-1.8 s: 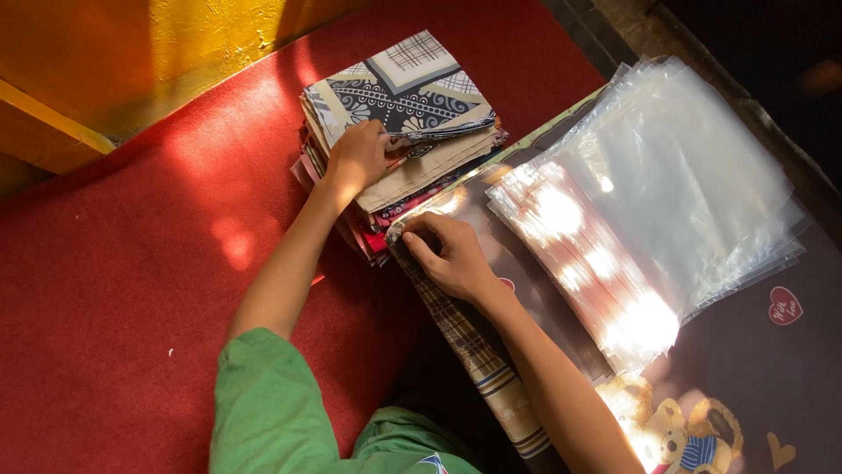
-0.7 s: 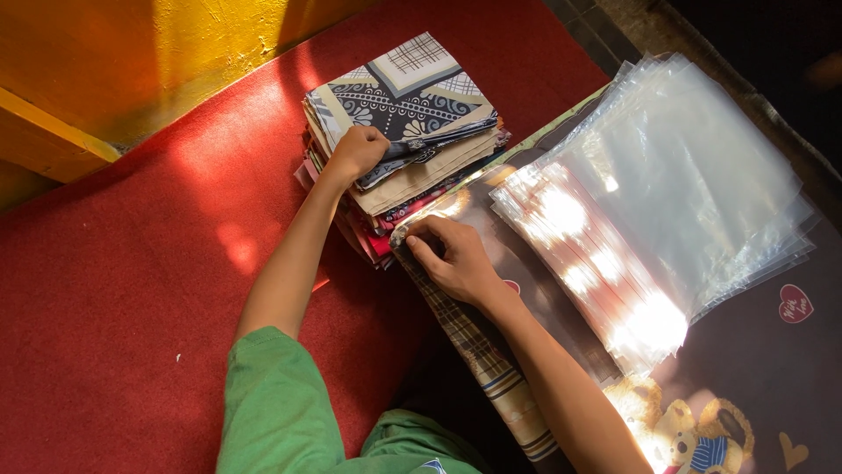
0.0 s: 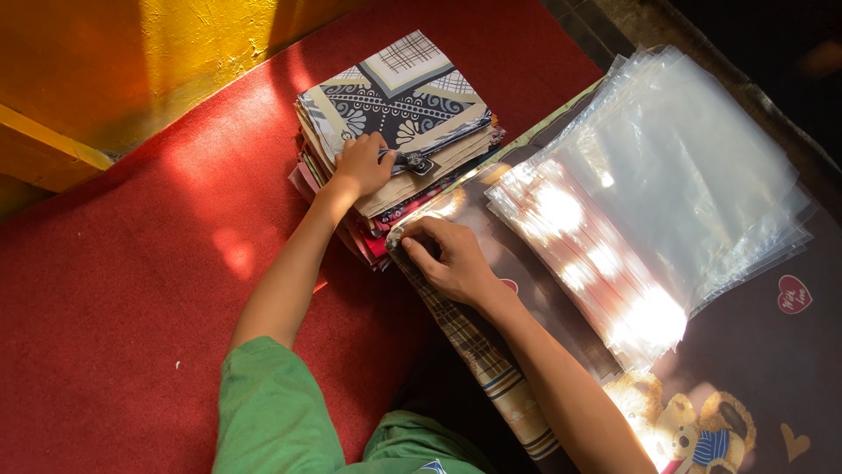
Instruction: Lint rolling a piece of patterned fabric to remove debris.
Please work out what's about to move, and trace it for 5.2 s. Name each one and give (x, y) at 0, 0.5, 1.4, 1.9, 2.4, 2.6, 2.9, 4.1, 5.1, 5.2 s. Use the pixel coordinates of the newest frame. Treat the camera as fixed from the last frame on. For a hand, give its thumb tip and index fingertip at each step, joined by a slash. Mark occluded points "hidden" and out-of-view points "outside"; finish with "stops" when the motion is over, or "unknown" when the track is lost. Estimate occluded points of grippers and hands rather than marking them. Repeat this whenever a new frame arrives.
navy, grey and white patterned fabric: (392, 96) (394, 98) (387, 90) (389, 84) (342, 332) (455, 440) outside outside (800, 466) outside
left hand: (393, 153)/(384, 153) (412, 168)/(402, 156) (379, 123)/(384, 138) (381, 89)/(375, 97) (349, 285)/(348, 273) (422, 441)/(440, 447) outside outside (648, 451)/(660, 449) outside
right hand: (401, 238)/(398, 238) (402, 238)/(399, 237) (402, 238)/(398, 238) (407, 234)/(406, 234) (424, 295)/(389, 263) (519, 453)/(531, 430) outside outside outside outside

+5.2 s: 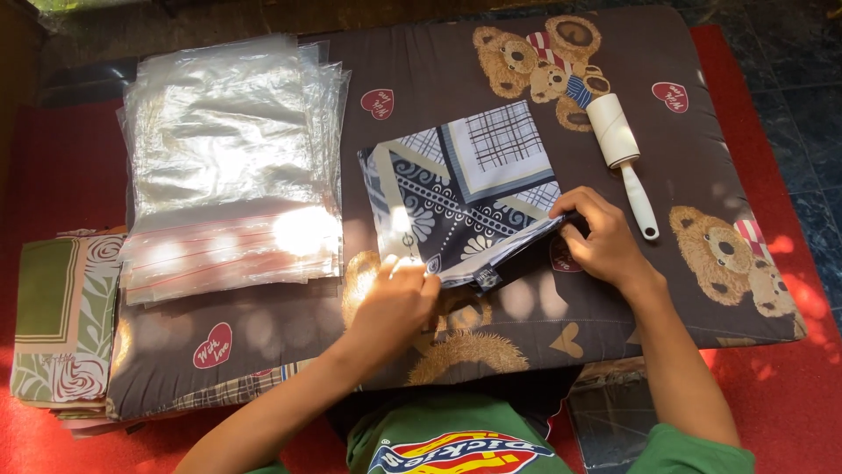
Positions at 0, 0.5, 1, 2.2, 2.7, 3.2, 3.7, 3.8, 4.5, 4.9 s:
navy, grey and white patterned fabric: (460, 198) (477, 215) (482, 213) (483, 243) (484, 244) (483, 245) (484, 247) (484, 246) (467, 241) (470, 244)
left hand: (422, 294)/(425, 287) (491, 320)/(488, 313) (503, 326)/(497, 277) (443, 261)/(446, 251) (437, 268)/(442, 254) (433, 264)/(435, 251) (445, 246)/(448, 212) (462, 244)/(473, 206) (514, 237)/(521, 229) (522, 244)/(523, 241)
right hand: (564, 223)/(554, 216) (555, 287)/(545, 248) (504, 299)/(507, 291) (550, 266)/(553, 266) (548, 257)/(552, 257) (546, 253)/(549, 257) (542, 250)/(549, 254) (541, 251)/(548, 254) (538, 254)/(550, 254) (528, 260)/(548, 234)

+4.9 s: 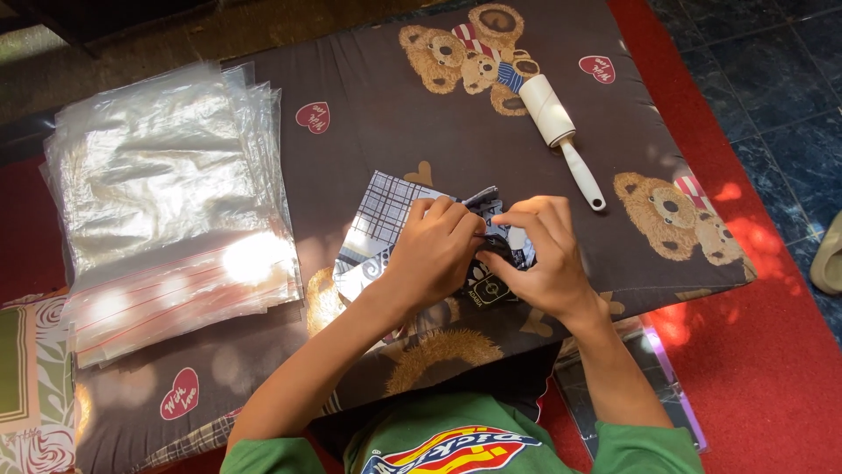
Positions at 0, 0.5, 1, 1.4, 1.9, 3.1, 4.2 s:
navy, grey and white patterned fabric: (424, 242) (436, 242) (441, 238) (439, 240) (425, 247) (438, 233) (441, 231)
left hand: (475, 233)/(476, 231) (419, 259)/(421, 239) (360, 256)/(369, 249) (356, 268)/(360, 271) (347, 296)/(362, 293) (358, 239)/(358, 238) (340, 252)/(340, 208)
right hand: (482, 248)/(495, 220) (495, 241)/(501, 240) (532, 229)/(541, 231) (535, 249)/(540, 247) (529, 258)/(534, 255) (489, 193)/(496, 187) (495, 193)/(486, 162)

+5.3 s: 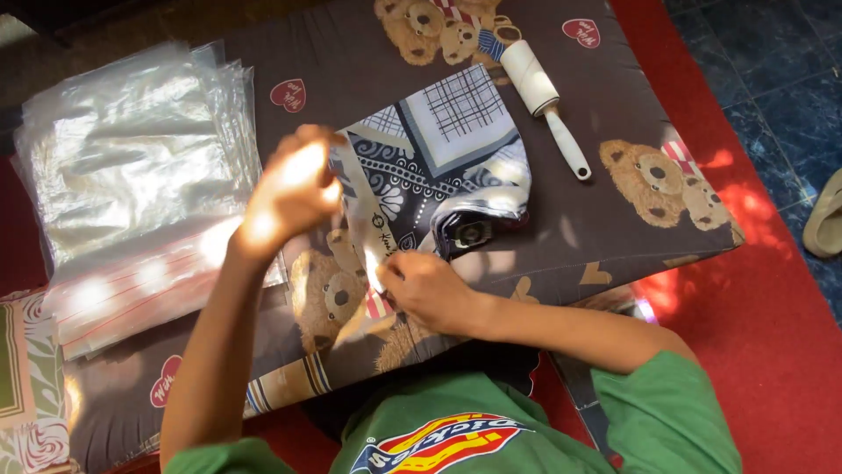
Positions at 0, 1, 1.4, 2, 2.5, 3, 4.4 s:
navy, grey and white patterned fabric: (434, 169) (441, 170) (442, 159) (438, 163) (439, 170) (436, 155) (434, 139)
left hand: (336, 176)/(332, 155) (429, 269)/(417, 248) (485, 250)/(464, 202) (431, 260)/(422, 210) (394, 213)/(399, 191) (424, 194)/(415, 157) (371, 261)/(375, 239)
right hand: (386, 286)/(382, 269) (555, 209)/(549, 207) (546, 157)/(544, 155) (509, 105)/(506, 106) (533, 97)/(529, 99) (506, 127)/(503, 102) (574, 152)/(559, 147)

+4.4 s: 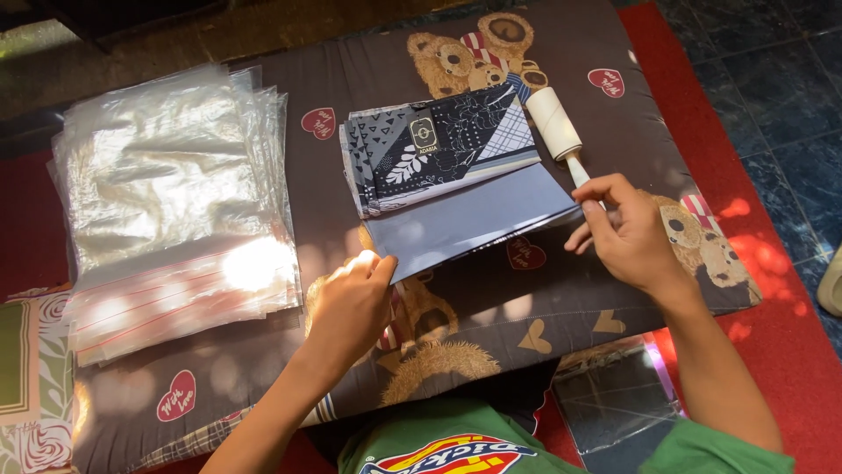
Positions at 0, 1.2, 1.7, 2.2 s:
navy, grey and white patterned fabric: (454, 178) outside outside outside
left hand: (382, 290)/(388, 268) outside unknown

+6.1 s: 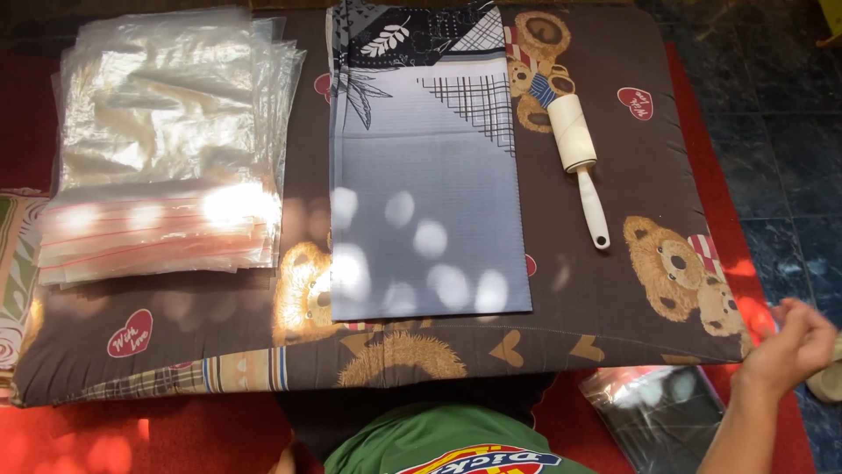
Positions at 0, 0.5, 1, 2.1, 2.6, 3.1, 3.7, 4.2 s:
white lint roller: (576, 153) (576, 153) (576, 153) (576, 153) (496, 177) (462, 201) (537, 136) (482, 244)
right hand: (797, 313)/(791, 307) (593, 217)/(590, 206) (462, 217)/(472, 205) (564, 163)/(601, 149) (507, 212)/(515, 203) (488, 224)/(497, 224) (548, 170)/(559, 168) (521, 261)/(513, 258)

